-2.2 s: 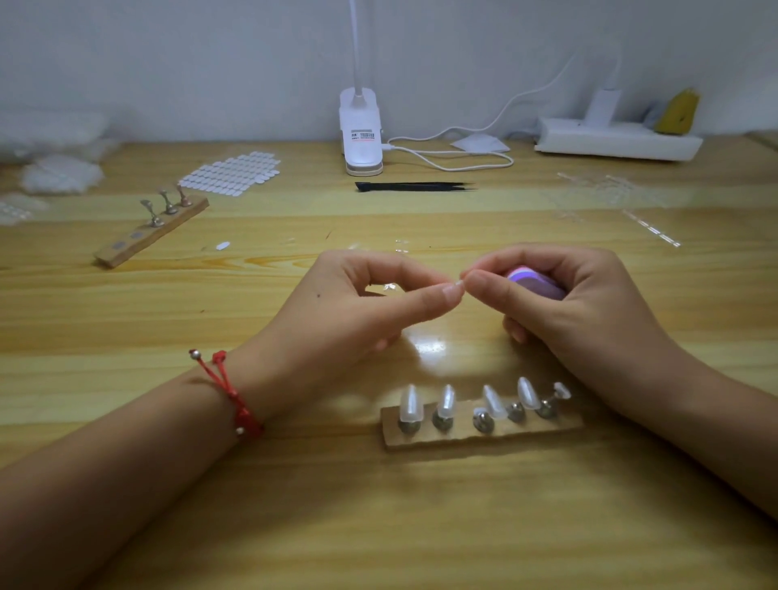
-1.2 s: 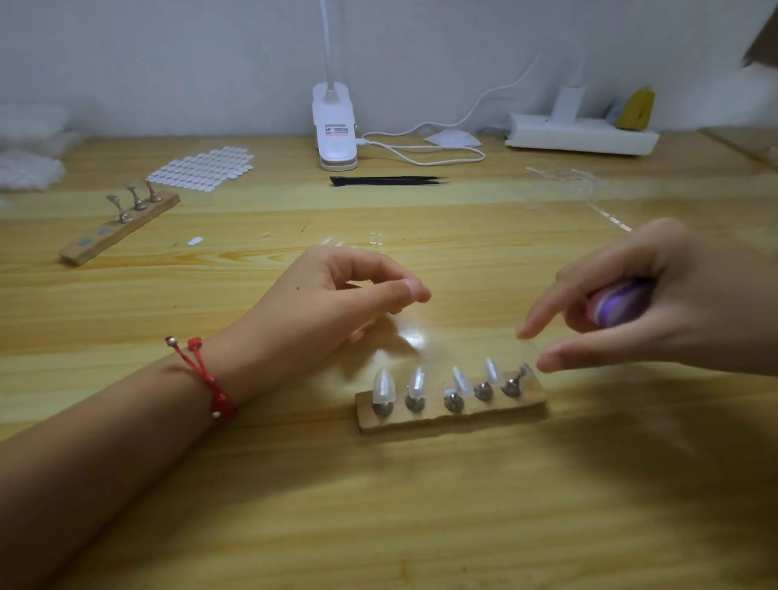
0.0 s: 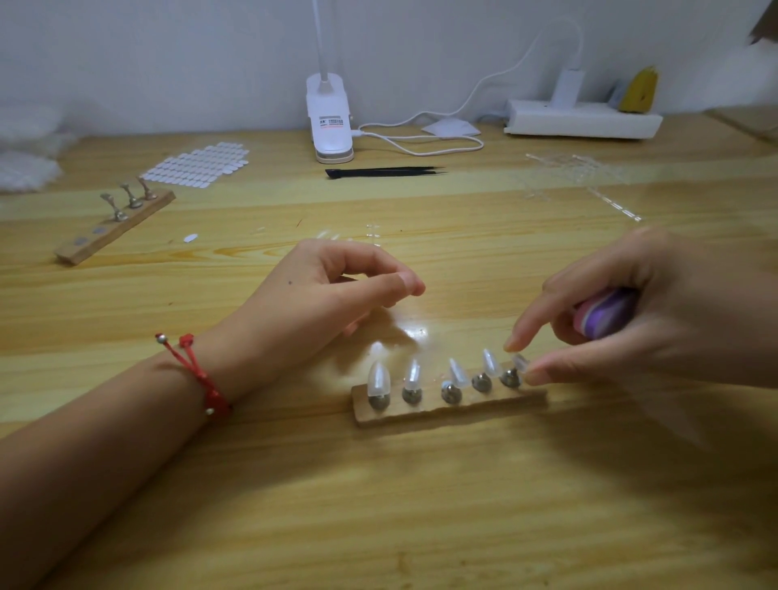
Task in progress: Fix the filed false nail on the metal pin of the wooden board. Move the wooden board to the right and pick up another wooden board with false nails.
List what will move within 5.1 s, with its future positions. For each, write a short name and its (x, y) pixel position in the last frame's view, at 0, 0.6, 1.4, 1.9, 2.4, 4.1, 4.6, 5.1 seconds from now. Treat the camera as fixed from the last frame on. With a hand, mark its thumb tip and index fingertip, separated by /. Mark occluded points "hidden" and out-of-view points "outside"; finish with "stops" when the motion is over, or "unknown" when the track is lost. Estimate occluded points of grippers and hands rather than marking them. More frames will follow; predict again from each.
purple and pink nail buffer: (605, 313) (533, 297) (517, 298) (517, 298) (517, 298) (517, 298) hidden hidden
wooden five-pin board with false nails: (450, 394) (450, 394) (636, 337) outside outside hidden hidden hidden
small clear false nail: (520, 361) (523, 358) (721, 312) hidden hidden hidden hidden hidden
left hand: (414, 276)/(426, 291) (413, 275)/(425, 292) (420, 270)/(421, 285) (422, 281)/(400, 304) (586, 233)/(618, 223) unknown
right hand: (555, 395)/(503, 356) (505, 303)/(479, 301) (743, 360)/(725, 270) outside outside unknown

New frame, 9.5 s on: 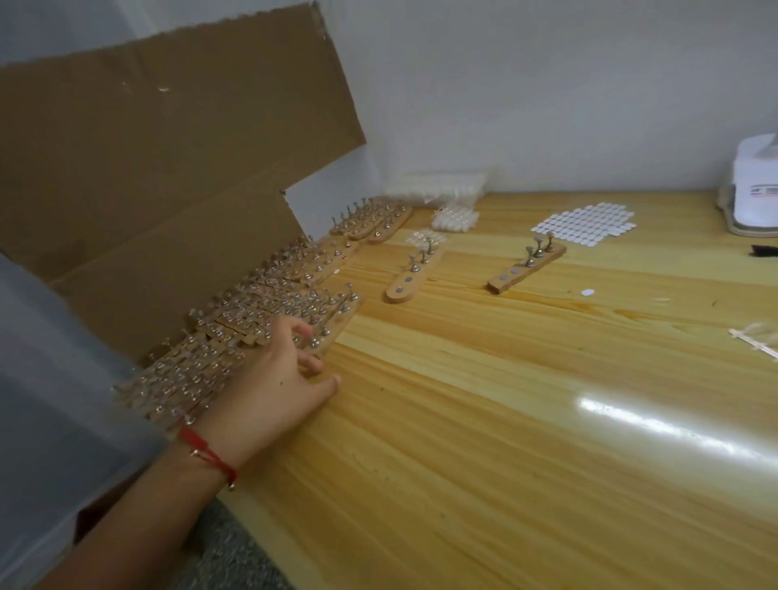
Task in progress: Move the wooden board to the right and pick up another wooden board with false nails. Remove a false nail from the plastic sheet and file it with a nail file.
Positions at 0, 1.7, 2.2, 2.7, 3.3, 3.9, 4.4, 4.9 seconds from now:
clear plastic strip of false nails: (757, 341) (757, 341) (757, 341) (757, 341) (757, 341) (757, 341) (757, 376) (760, 379)

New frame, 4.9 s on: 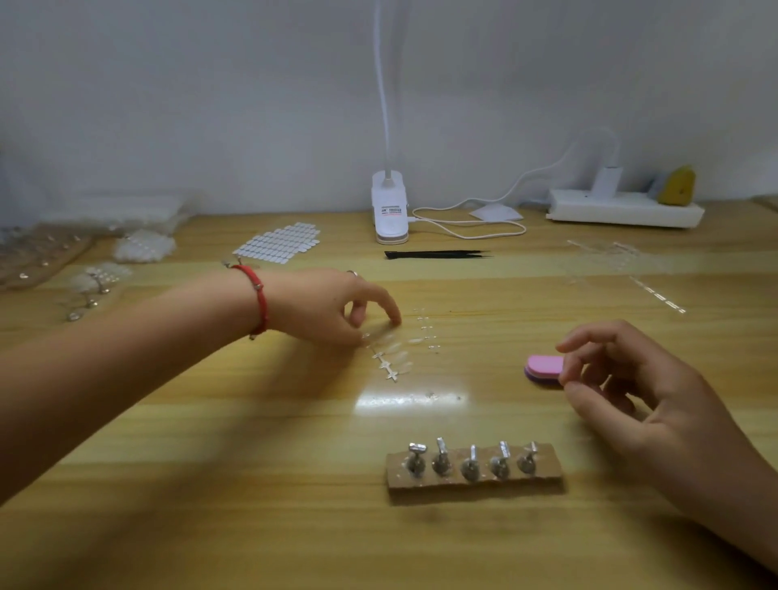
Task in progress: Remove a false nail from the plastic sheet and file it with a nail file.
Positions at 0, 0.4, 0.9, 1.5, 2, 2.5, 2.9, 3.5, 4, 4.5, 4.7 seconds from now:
purple and pink nail buffer: (550, 369) (550, 369) (550, 369) (550, 369) (550, 369) (488, 343) (472, 365) (472, 365) (473, 365) (477, 362) (486, 347)
clear plastic strip of false nails: (399, 350) (402, 336) (476, 295) (479, 310) (446, 391) stops
clear false nail: hidden hidden (474, 334) (476, 356) (441, 322) (450, 337) (461, 351) (465, 363) (462, 358) (459, 350) (464, 359)
left hand: (367, 335)/(406, 321) (373, 338)/(361, 326) (469, 343)/(477, 341) (480, 362)/(478, 378) (450, 341)/(442, 342) (458, 347)/(454, 352) (455, 349)/(456, 362) (463, 357)/(463, 374) (457, 354)/(459, 368) (456, 350)/(458, 365) (464, 355)/(466, 370)
right hand: (560, 389)/(559, 362) (556, 391)/(552, 364) (506, 344)/(483, 342) (488, 376)/(501, 382) (487, 363)/(522, 368) (505, 365)/(482, 327) (493, 379)/(464, 334) (498, 376)/(462, 335) (497, 369)/(465, 335) (502, 365)/(466, 336) (506, 353)/(472, 332)

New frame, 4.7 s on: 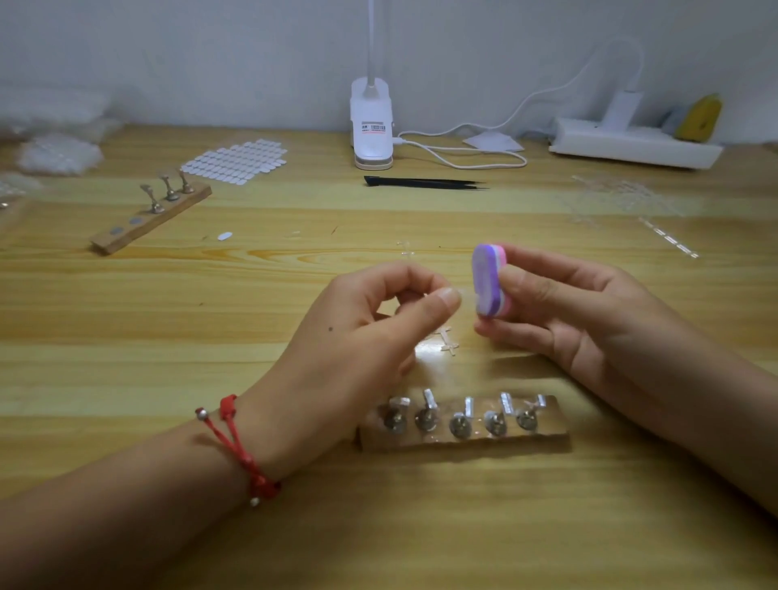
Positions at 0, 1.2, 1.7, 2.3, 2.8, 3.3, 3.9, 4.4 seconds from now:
purple and pink nail buffer: (489, 280) (492, 304) (503, 308) (493, 302) (489, 305) (495, 309) (493, 296) (483, 298)
clear false nail: (461, 294) (476, 309) (481, 308) (482, 305) (485, 313) (469, 287) (479, 306) (469, 294)
left hand: (460, 290)/(462, 309) (471, 304)/(475, 324) (485, 309)/(482, 328) (490, 306)/(486, 323) (490, 310)/(485, 330) (465, 287)/(467, 302) (473, 302)/(476, 319) (464, 297)/(465, 318)
right hand: (515, 287)/(470, 263) (496, 297)/(460, 285) (496, 294)/(463, 293) (487, 300)/(454, 288) (482, 302)/(456, 286) (496, 298)/(469, 282) (508, 282)/(474, 273) (513, 283)/(474, 271)

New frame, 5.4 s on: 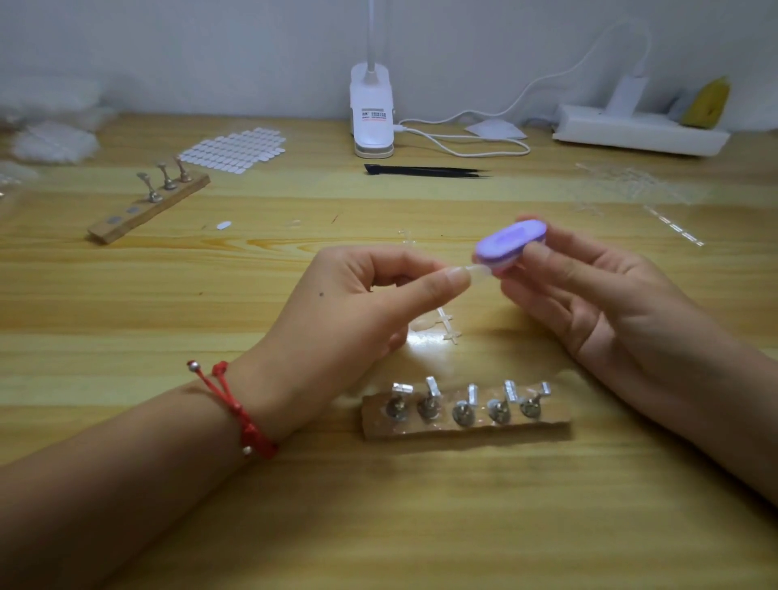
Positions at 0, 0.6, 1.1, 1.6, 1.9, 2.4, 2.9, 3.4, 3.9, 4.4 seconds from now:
purple and pink nail buffer: (511, 242) (512, 243) (528, 229) (497, 274) (487, 290) (485, 292) (491, 287) (483, 301) stops
clear false nail: (477, 271) (467, 264) (466, 272) (466, 277) (468, 290) (465, 291) (469, 297) (469, 299) (463, 284) (466, 286)
left hand: (474, 272)/(478, 281) (465, 266)/(461, 280) (463, 267)/(459, 287) (473, 282)/(459, 296) (469, 289)/(472, 310) (467, 290)/(468, 313) (468, 294)/(468, 318) (468, 297)/(465, 319) (466, 282)/(460, 302) (483, 296)/(465, 308)
right hand: (532, 262)/(497, 229) (536, 258)/(501, 229) (542, 252)/(507, 226) (521, 275)/(482, 247) (503, 289)/(475, 251) (515, 293)/(475, 258) (518, 288)/(477, 252) (490, 310)/(463, 265) (495, 318)/(471, 268) (514, 303)/(475, 273)

